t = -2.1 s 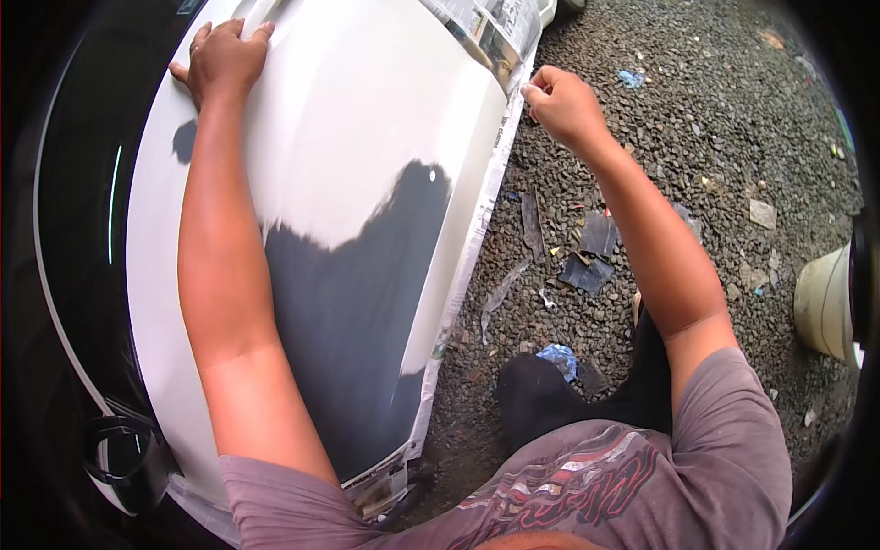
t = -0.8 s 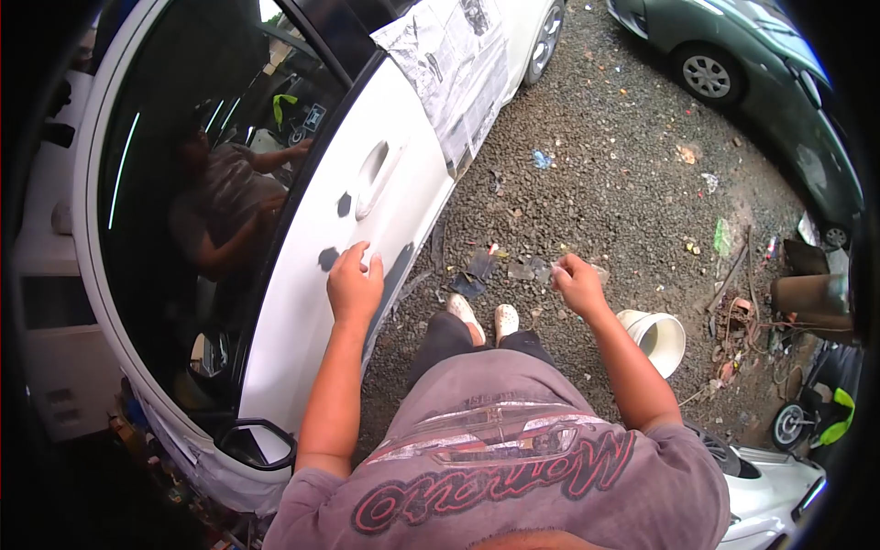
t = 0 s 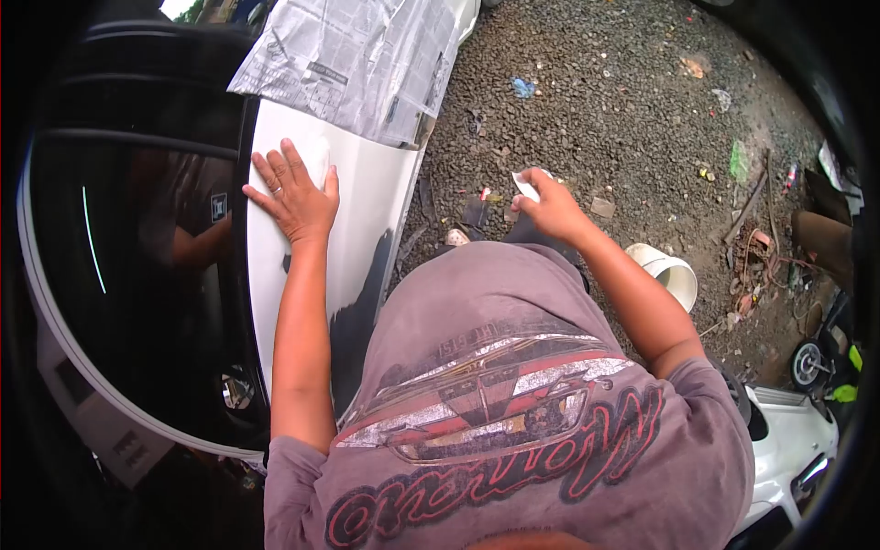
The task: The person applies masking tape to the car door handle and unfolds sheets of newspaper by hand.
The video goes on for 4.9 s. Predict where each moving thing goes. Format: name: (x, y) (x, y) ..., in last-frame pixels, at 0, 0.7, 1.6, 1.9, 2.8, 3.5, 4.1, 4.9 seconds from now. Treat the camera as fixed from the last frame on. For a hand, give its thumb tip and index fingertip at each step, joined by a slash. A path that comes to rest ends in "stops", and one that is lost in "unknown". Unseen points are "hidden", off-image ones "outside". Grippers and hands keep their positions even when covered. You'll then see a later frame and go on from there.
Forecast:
masking tape roll: (527, 186) (576, 109) (531, 110) (453, 144) (332, 252) (366, 221) (342, 256) (355, 242)
left hand: (331, 172)/(286, 140) (327, 151)/(282, 126) (333, 189)/(308, 168) (356, 268)/(348, 258) (325, 268)/(325, 263) (329, 268)/(303, 247) stops
right hand: (514, 201)/(519, 183) (567, 120)/(569, 107) (525, 128)/(527, 111) (456, 160)/(449, 139) (336, 259)/(323, 247) (373, 223)/(365, 214) (333, 237)/(321, 241) (349, 218)/(344, 229)

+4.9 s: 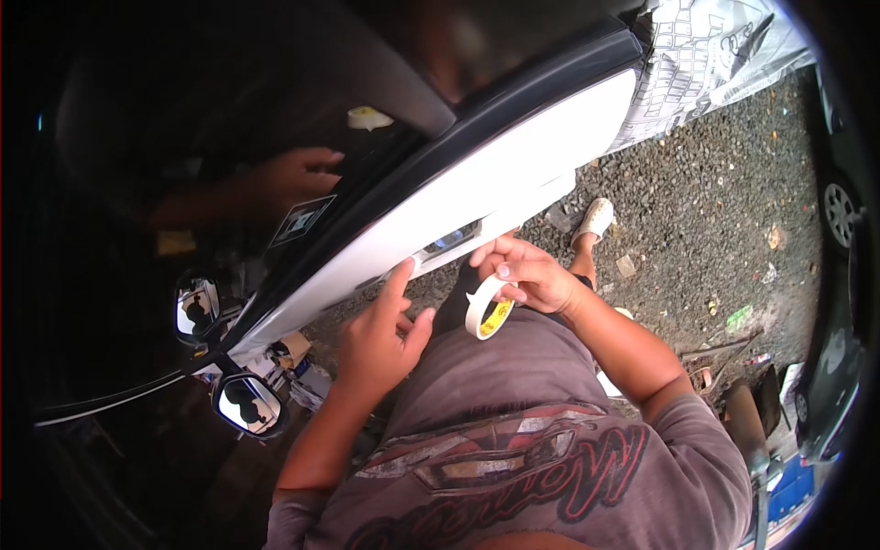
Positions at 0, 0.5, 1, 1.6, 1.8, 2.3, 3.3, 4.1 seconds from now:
masking tape roll: (490, 308) (489, 346) (524, 369) (520, 400) (509, 394) (503, 396) (510, 333) (467, 287)
torn strip of masking tape: hidden hidden hidden hidden hidden (448, 382) (454, 304) (438, 252)
left hand: (424, 316)/(402, 260) (440, 346)/(449, 334) (449, 360)/(441, 355) (445, 402)/(438, 399) (446, 404)/(439, 402) (436, 395)/(424, 395) (437, 323)/(431, 301) (425, 303)/(405, 254)
right hand: (501, 271)/(472, 260) (499, 315)/(478, 308) (501, 343)/(492, 346) (501, 403)/(487, 381) (502, 395)/(492, 377) (483, 381)/(487, 380) (472, 302)/(473, 300) (455, 248)/(449, 237)

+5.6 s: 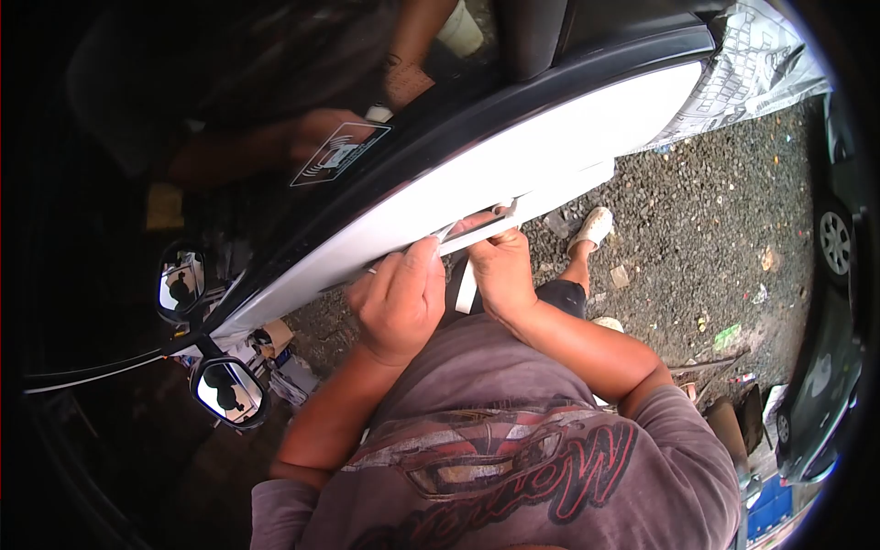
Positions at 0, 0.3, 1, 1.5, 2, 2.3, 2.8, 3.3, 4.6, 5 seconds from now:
masking tape roll: (466, 287) (465, 286) (467, 291) (472, 299) (497, 319) (502, 308) (488, 300) (487, 306) (549, 392) (537, 419)
left hand: (427, 251)/(427, 238) (424, 255)/(425, 240) (438, 267)/(438, 259) (442, 275)/(439, 241) (445, 283)/(446, 247) (432, 294)/(426, 252) (433, 280)/(435, 229) (432, 289)/(427, 233) (511, 355)/(512, 351) (443, 384)/(452, 380)
right hand: (458, 234)/(454, 233) (455, 237)/(454, 231) (458, 250)/(455, 244) (458, 262)/(458, 260) (473, 276)/(455, 250) (483, 262)/(466, 228) (466, 269)/(439, 231) (464, 274)/(438, 230) (530, 389)/(530, 321) (542, 432)/(510, 381)

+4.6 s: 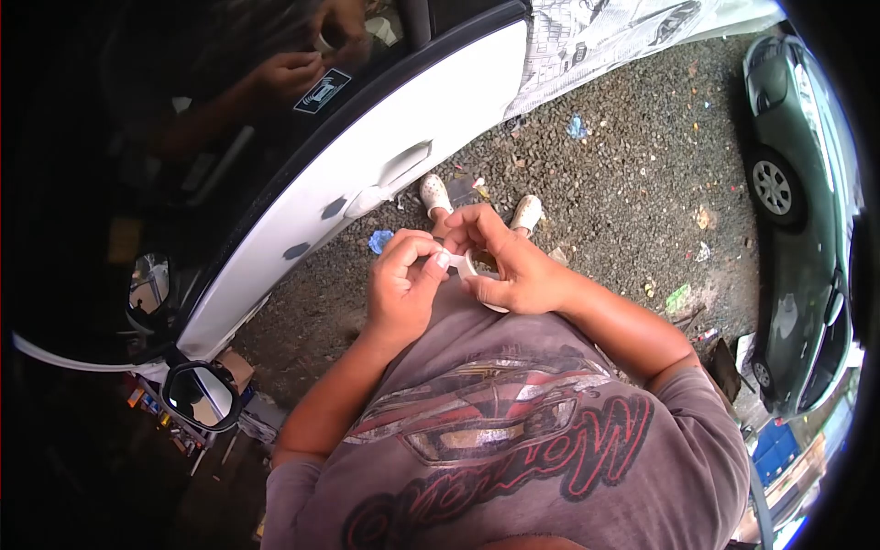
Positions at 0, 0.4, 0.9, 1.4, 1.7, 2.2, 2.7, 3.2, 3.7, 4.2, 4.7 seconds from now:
masking tape roll: (483, 280) (476, 298) (474, 322) (475, 327) (502, 314) (463, 288) (457, 224) (422, 218) stops
torn strip of masking tape: hidden hidden (402, 301) (403, 277) (351, 263) (394, 242) (406, 183) (396, 184) (393, 189) (397, 188) (386, 192)
left hand: (443, 256)/(444, 254) (389, 276)/(396, 275) (369, 308)/(373, 304) (367, 275)/(373, 264) (318, 256)/(327, 249) (371, 240)/(368, 232) (393, 224)/(373, 182) (382, 207)/(373, 173) (377, 198)/(374, 177) (378, 193)/(377, 181) (388, 202)/(387, 190)
right hand: (465, 281)/(452, 222) (485, 313)/(443, 263) (435, 295)/(442, 297) (436, 281)/(444, 293) (476, 259)/(475, 270) (416, 255)/(414, 254) (436, 185)/(436, 187) (402, 181)/(400, 180) (399, 186)/(396, 180) (400, 189)/(400, 182) (400, 195)/(400, 194)

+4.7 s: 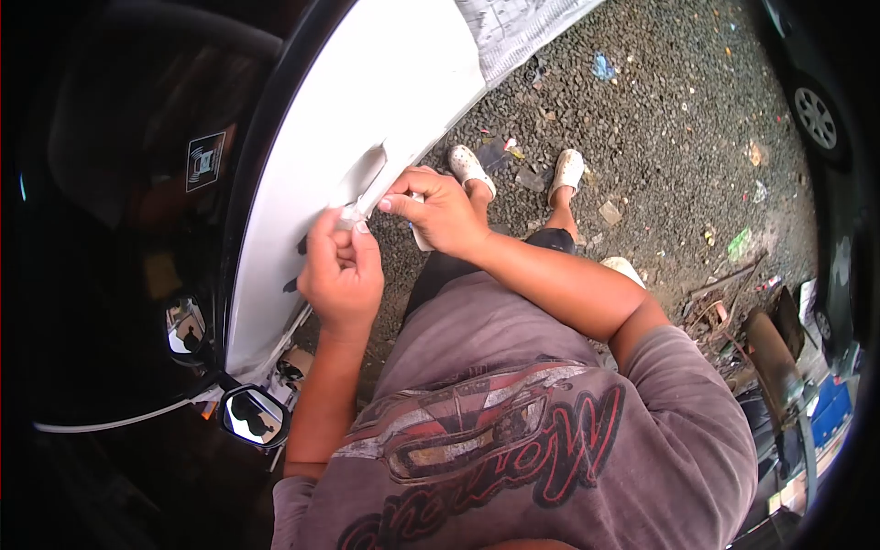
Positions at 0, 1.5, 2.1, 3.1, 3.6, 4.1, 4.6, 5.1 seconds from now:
masking tape roll: (419, 231) (445, 244) (454, 274) (459, 261) (476, 257) (482, 279) (466, 309) (474, 398)
left hand: (359, 226)/(354, 213) (353, 218)/(351, 195) (361, 224)/(357, 201) (371, 216)/(357, 207) (378, 214)/(357, 195) (431, 274)/(424, 240) (412, 275)/(412, 272) (349, 368)/(357, 365)
right hand: (382, 206)/(383, 204) (404, 210)/(386, 199) (406, 238)/(379, 224) (413, 230)/(387, 215) (436, 216)/(411, 198) (465, 275)/(426, 187) (483, 331)/(416, 210) (493, 422)/(406, 353)

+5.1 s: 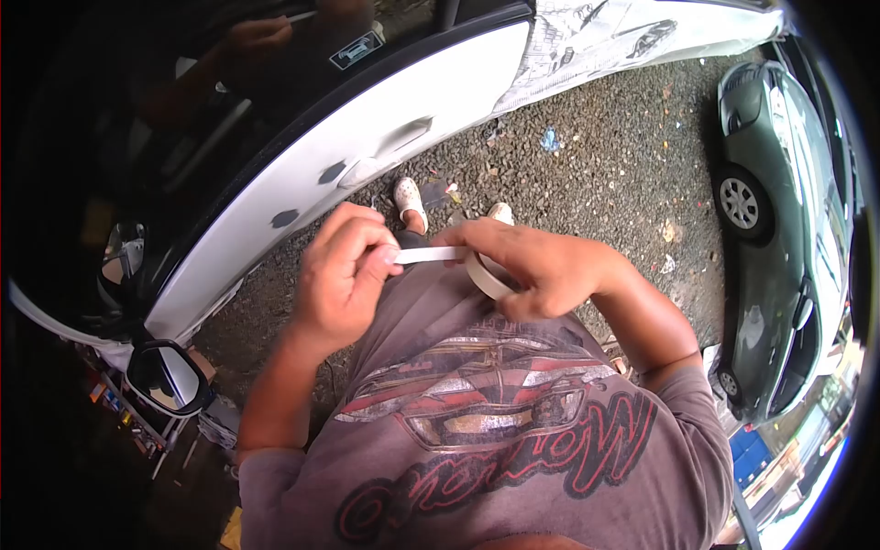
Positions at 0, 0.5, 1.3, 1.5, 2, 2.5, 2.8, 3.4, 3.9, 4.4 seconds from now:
masking tape roll: (492, 278) (485, 282) (486, 237) (480, 231) (431, 202) (427, 200) (434, 203) (450, 216) (498, 231) (486, 239)
torn strip of masking tape: hidden (411, 260) (395, 205) (408, 198) (403, 157) (403, 166) (405, 161) (418, 177) (440, 195) (425, 198)
left hand: (390, 244)/(391, 248) (374, 263)/(371, 263) (348, 201)/(352, 208) (367, 189)/(368, 195) (387, 177)/(379, 145) (392, 173)/(382, 147) (393, 171)/(381, 144) (387, 199)/(380, 175) (421, 191)/(429, 190) (407, 204)/(400, 198)
right hand: (504, 302)/(440, 241) (449, 262)/(458, 263) (451, 195)/(430, 178) (440, 195)/(439, 202) (423, 162)/(419, 165) (424, 162)/(415, 165) (426, 166)/(425, 173) (427, 191)/(419, 177) (462, 211)/(444, 169) (447, 198)/(447, 201)

